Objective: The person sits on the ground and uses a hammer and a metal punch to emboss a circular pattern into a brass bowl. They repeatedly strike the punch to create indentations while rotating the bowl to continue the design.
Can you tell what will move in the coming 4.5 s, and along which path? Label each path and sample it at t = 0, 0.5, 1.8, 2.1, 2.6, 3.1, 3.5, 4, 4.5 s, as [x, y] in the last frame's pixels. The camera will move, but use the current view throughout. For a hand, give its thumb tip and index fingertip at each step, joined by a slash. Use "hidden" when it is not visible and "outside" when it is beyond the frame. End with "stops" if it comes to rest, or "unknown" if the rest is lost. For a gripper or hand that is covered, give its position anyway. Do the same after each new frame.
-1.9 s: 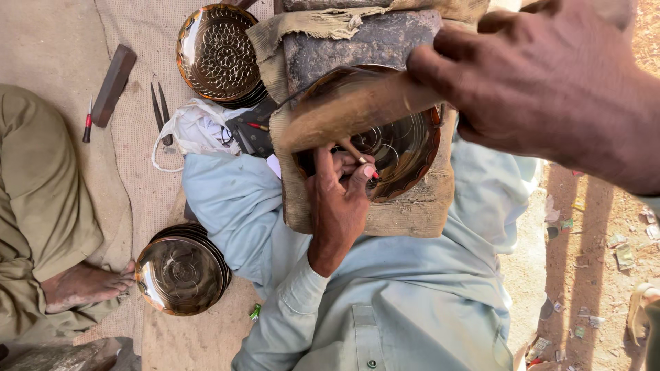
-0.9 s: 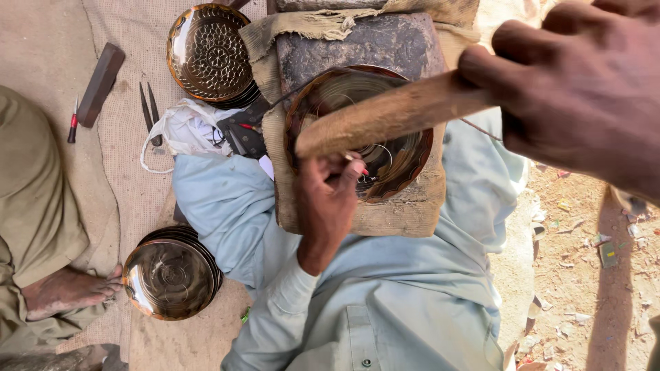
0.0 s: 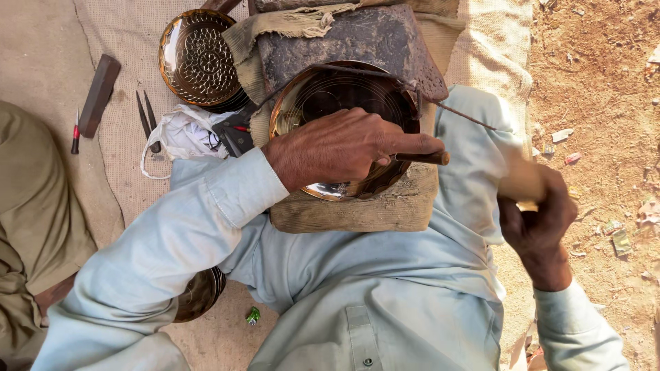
wooden mallet stick: [523, 181] [430, 69] [516, 145] [491, 203] [488, 182] [474, 201] [506, 196] [475, 150] [465, 93]
metal punch with wooden handle: [418, 158] [367, 117] [413, 142] [424, 177] [425, 173] [422, 182] [425, 171] [409, 149] [385, 125]
left hand: [377, 159]/[442, 140] [368, 139]/[367, 94] [375, 151]/[429, 119] [384, 161]/[451, 167] [388, 162]/[449, 164] [389, 170]/[445, 175] [385, 159]/[448, 161] [374, 157]/[431, 132] [365, 143]/[390, 103]
right hand: [503, 185]/[531, 175] [504, 113]/[510, 65] [501, 172]/[523, 156] [485, 203]/[503, 194] [480, 201]/[509, 190] [479, 205]/[510, 189] [482, 199]/[514, 177] [486, 175]/[516, 151] [494, 137]/[517, 85]

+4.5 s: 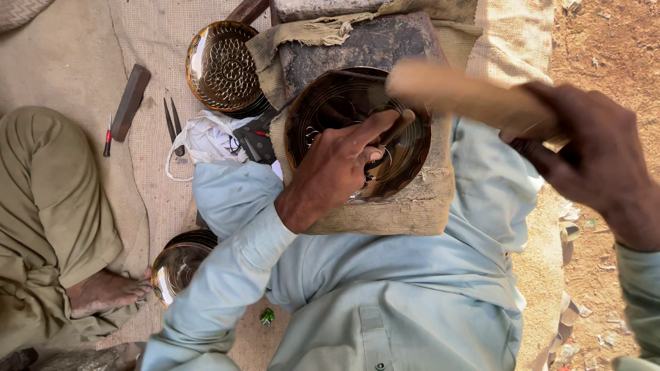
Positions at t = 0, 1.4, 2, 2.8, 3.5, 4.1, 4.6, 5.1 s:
wooden mallet stick: [474, 99] [393, 107] [444, 101] [484, 222] [491, 207] [481, 111] [393, 67] [371, 96]
metal punch with wooden handle: [393, 131] [353, 145] [372, 133] [424, 187] [431, 175] [401, 122] [351, 122] [346, 137]
left hand: [373, 149]/[397, 110] [362, 154]/[347, 123] [370, 151]/[366, 107] [385, 180]/[455, 181] [393, 165]/[458, 170] [386, 141]/[414, 93] [361, 138]/[344, 102] [360, 136]/[338, 125]
right hand: [504, 142]/[527, 90] [504, 127]/[496, 74] [529, 132]/[531, 89] [473, 245]/[511, 229] [491, 232]/[519, 222] [526, 151]/[552, 108] [489, 72]/[470, 23] [491, 81]/[468, 30]

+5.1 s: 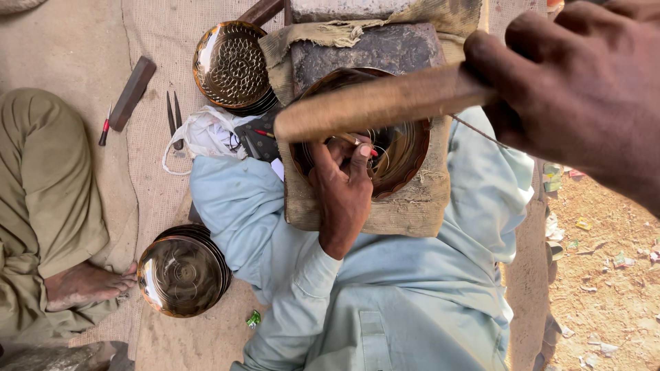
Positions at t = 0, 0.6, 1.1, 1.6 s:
wooden mallet stick: [384, 103] [393, 91] [466, 74] [492, 166]
metal punch with wooden handle: [355, 142] [362, 136] [389, 130] [428, 160]
left hand: [369, 142]/[348, 131] [374, 144]/[348, 115] [393, 148]/[388, 107] [406, 169]/[451, 141]
right hand: [498, 96]/[479, 47] [496, 70]/[480, 30] [540, 123]/[545, 100] [504, 180]/[519, 180]

